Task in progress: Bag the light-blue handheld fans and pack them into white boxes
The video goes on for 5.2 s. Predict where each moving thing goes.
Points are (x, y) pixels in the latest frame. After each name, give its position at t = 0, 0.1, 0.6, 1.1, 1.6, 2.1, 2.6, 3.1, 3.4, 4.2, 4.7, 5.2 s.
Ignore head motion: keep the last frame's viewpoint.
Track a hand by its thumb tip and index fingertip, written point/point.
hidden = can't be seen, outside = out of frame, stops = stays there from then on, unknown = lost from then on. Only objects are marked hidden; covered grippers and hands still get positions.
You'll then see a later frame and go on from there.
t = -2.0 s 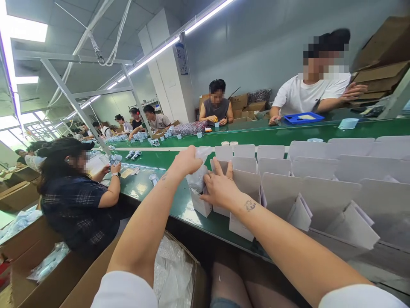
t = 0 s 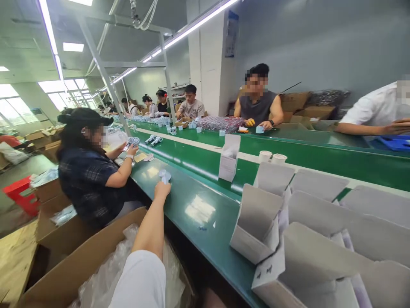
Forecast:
light-blue handheld fan: (165, 177) (166, 186) (182, 290) outside outside outside outside outside outside (167, 261) (234, 201) (222, 192)
clear bubble bag: hidden hidden hidden hidden (145, 279) (153, 273) (158, 277) (151, 278) (166, 290) (165, 274) (233, 202) (223, 193)
white product box: (256, 227) (256, 227) (256, 227) (256, 227) (256, 227) (256, 227) (256, 227) (256, 227) (256, 227) (256, 227) (251, 230) (246, 222)
left hand: (179, 180)/(176, 181) (177, 190)/(177, 195) (143, 272)/(144, 273) (135, 295)/(140, 296) (133, 300)/(133, 299) (152, 298)/(158, 301) (145, 305)/(152, 303) outside outside (169, 290)/(154, 239) (213, 182)/(207, 181) (201, 181)/(198, 183)

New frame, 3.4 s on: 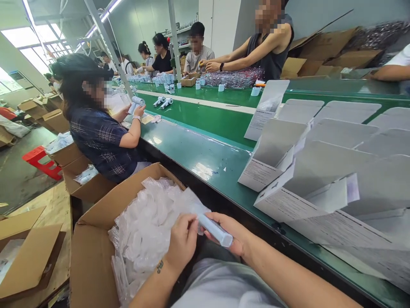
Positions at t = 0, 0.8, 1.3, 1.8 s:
light-blue handheld fan: (211, 226) (199, 191) (268, 134) (258, 127)
clear bubble bag: (192, 208) (197, 191) (263, 131) (253, 124)
left hand: (195, 222)/(199, 220) (200, 201)/(182, 173) (246, 111)/(236, 116) (231, 114)/(228, 117)
right hand: (202, 215)/(204, 218) (212, 182)/(213, 195) (309, 123)/(294, 123) (299, 136)/(289, 130)

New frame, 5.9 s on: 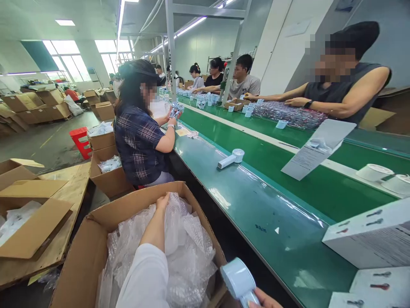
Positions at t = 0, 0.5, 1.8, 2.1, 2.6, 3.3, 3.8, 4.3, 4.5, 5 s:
light-blue handheld fan: (240, 285) (239, 290) outside outside outside outside (392, 284) outside outside outside
clear bubble bag: hidden (185, 206) (217, 269) (216, 281) (232, 274) outside outside outside outside outside
white product box: hidden hidden outside outside outside outside outside (381, 227) (361, 224) (356, 233)
left hand: (172, 193)/(169, 193) (187, 203)/(186, 201) (210, 294)/(211, 290) (207, 302)/(212, 298) outside outside/(255, 292) outside/(307, 240) outside outside outside

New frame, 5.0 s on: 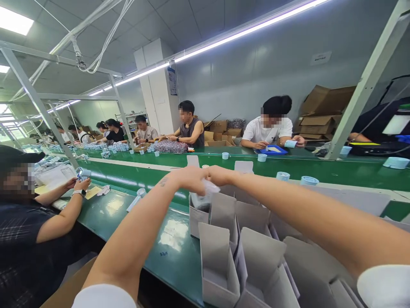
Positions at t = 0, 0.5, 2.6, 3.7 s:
light-blue handheld fan: (203, 194) (200, 207) hidden hidden
clear bubble bag: (205, 192) (201, 206) hidden hidden
white product box: (199, 217) (200, 225) (177, 174) (177, 174)
light-blue handheld fan: (136, 199) (136, 199) (136, 203) outside
left hand: (202, 192)/(207, 181) (195, 206)/(207, 200) (140, 208)/(137, 211) (93, 306)/(93, 307)
right hand: (201, 184)/(203, 181) (206, 190)/(199, 188) unknown

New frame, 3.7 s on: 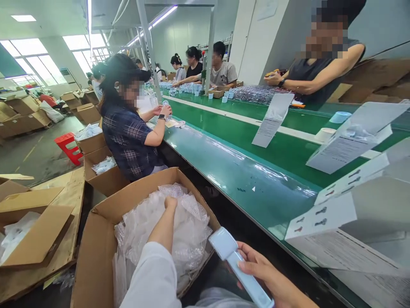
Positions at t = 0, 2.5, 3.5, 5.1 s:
clear bubble bag: (174, 195) (262, 263) outside hidden
white product box: (399, 235) (399, 235) outside (261, 114)
left hand: (177, 191)/(176, 192) (279, 264)/(250, 213) outside (262, 124)/(260, 106)
right hand: (237, 263)/(229, 249) (292, 230)/(279, 225) outside/(408, 188) unknown

